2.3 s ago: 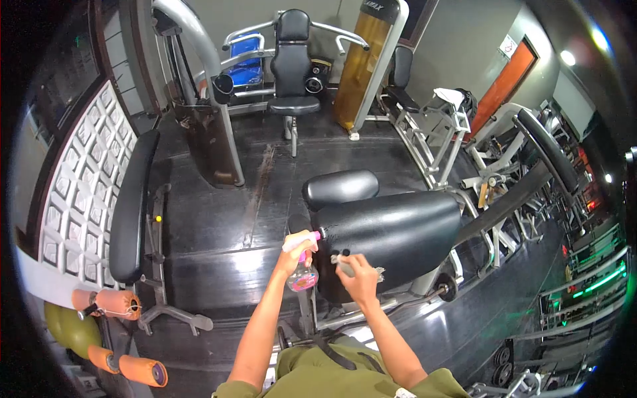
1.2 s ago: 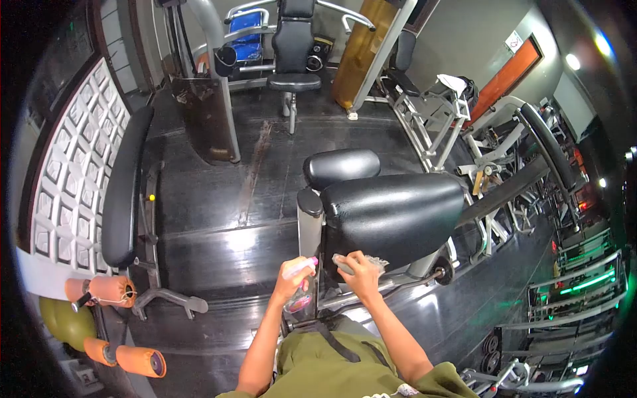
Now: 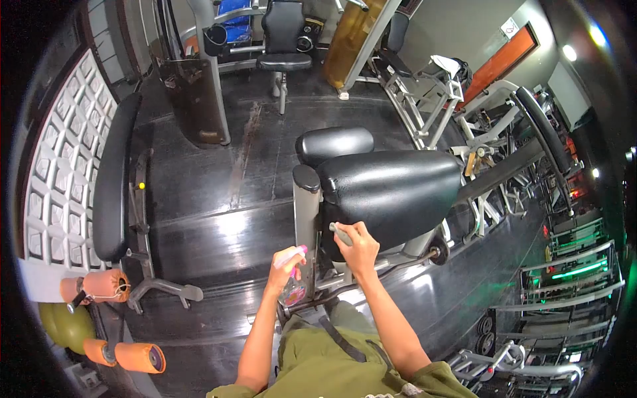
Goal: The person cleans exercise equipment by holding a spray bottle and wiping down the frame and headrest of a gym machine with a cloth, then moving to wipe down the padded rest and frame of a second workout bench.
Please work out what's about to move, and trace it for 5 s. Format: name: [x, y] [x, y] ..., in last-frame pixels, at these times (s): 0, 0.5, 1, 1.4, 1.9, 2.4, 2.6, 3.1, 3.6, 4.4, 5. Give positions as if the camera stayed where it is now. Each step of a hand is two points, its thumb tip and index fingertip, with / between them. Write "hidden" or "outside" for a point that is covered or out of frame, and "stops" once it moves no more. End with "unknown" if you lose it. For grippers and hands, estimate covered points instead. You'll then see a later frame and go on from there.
clear spray bottle with pink nozzle: [293, 279] [298, 278] [302, 279] [306, 278] [293, 277] [296, 277] [297, 279] [292, 281] [287, 282] [286, 284] [302, 292]
grey cleaning cloth: [343, 236] [351, 233] [353, 258] [354, 256] [358, 252] [355, 252] [345, 248] [335, 254] [323, 249] [331, 267] [353, 258]
left hand: [301, 255]/[305, 258] [308, 255]/[312, 258] [315, 256]/[317, 260] [325, 257]/[322, 263] [307, 259]/[307, 263] [310, 259]/[311, 262] [310, 260]/[312, 262] [304, 260]/[306, 262] [294, 260]/[298, 260] [295, 264]/[298, 264] [310, 270]/[312, 272]
right hand: [336, 236]/[339, 226] [347, 234]/[350, 225] [349, 257]/[353, 249] [349, 255]/[354, 249] [353, 249]/[359, 243] [349, 251]/[356, 247] [341, 248]/[348, 243] [333, 249]/[343, 255] [324, 242]/[328, 249] [330, 264]/[339, 265] [349, 259]/[355, 255]

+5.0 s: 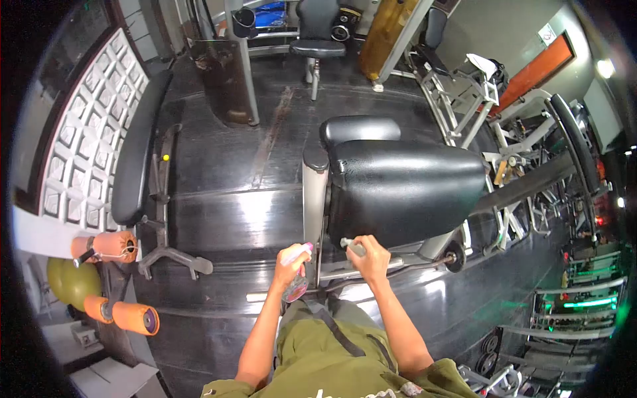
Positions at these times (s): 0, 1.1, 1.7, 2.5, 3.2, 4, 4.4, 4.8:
clear spray bottle with pink nozzle: [296, 275] [366, 266] [352, 207] [347, 190] [341, 172] [340, 183] [342, 200] [336, 204]
grey cleaning cloth: [354, 248] [394, 246] [424, 198] [402, 179] [404, 169] [417, 172] [419, 184] [415, 194]
left hand: [308, 253]/[310, 255] [378, 229]/[375, 224] [371, 158]/[370, 168] [361, 148]/[366, 156] [365, 138]/[360, 157] [367, 148]/[362, 163] [357, 159]/[358, 176] [354, 164]/[354, 181]
right hand: [351, 249]/[357, 244] [404, 214]/[401, 205] [429, 158]/[422, 158] [375, 141]/[373, 135] [377, 132]/[375, 130] [380, 165]/[382, 155] [377, 174]/[379, 164] [380, 181]/[384, 169]

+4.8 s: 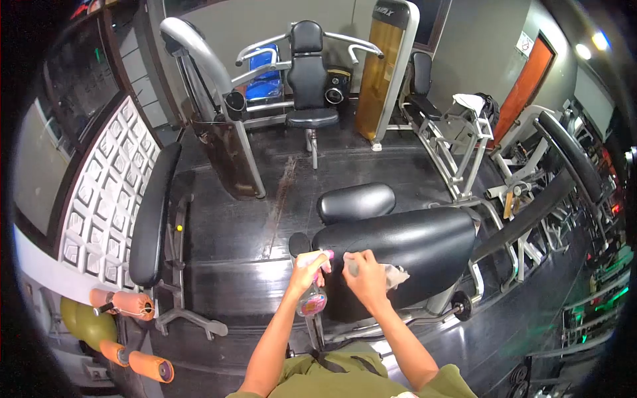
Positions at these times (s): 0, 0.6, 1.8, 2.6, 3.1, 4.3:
clear spray bottle with pink nozzle: [313, 290] [314, 293] [325, 315] [328, 350] [344, 364] [321, 373]
grey cleaning cloth: [384, 275] [360, 285] [370, 294] [388, 305] [386, 309] [364, 327]
left hand: [326, 254]/[328, 268] [329, 260]/[331, 270] [335, 292]/[336, 298] [336, 325]/[337, 332] [346, 339]/[348, 346] [328, 350]/[329, 357]
right hand: [351, 266]/[353, 256] [355, 288]/[355, 274] [365, 293]/[373, 286] [383, 302]/[389, 294] [381, 309]/[385, 300] [360, 327]/[366, 321]

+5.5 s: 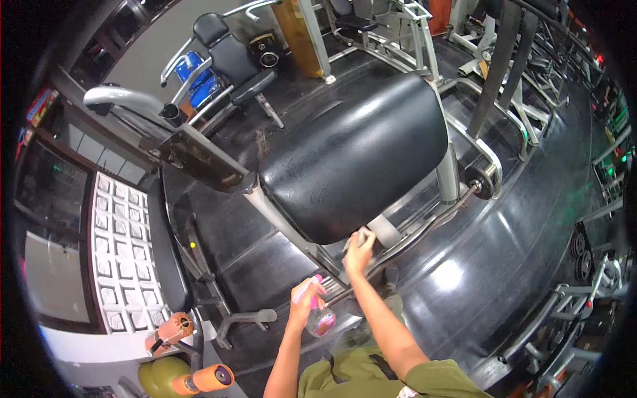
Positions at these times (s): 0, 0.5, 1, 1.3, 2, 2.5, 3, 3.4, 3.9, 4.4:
clear spray bottle with pink nozzle: [317, 309] [318, 309] [325, 300] [339, 286] [354, 258] [350, 258] [343, 269] [344, 267] [344, 268] [350, 252]
grey cleaning cloth: [359, 240] [352, 248] [383, 229] [373, 238] [383, 213] [380, 216] [368, 220] [359, 218] [354, 207] [354, 193]
left hand: [314, 280]/[322, 289] [314, 278]/[321, 286] [324, 267]/[330, 279] [346, 254]/[349, 258] [360, 231]/[360, 236] [354, 234]/[354, 234] [341, 244]/[341, 245] [346, 242]/[343, 239] [339, 242]/[339, 238] [337, 224]/[339, 222]
right hand: [357, 232]/[366, 231] [354, 233]/[356, 228] [374, 220]/[382, 211] [370, 233]/[374, 221] [378, 208]/[384, 201] [373, 216]/[378, 208] [362, 223]/[367, 214] [353, 225]/[357, 214] [352, 214]/[353, 202] [354, 200]/[353, 188]

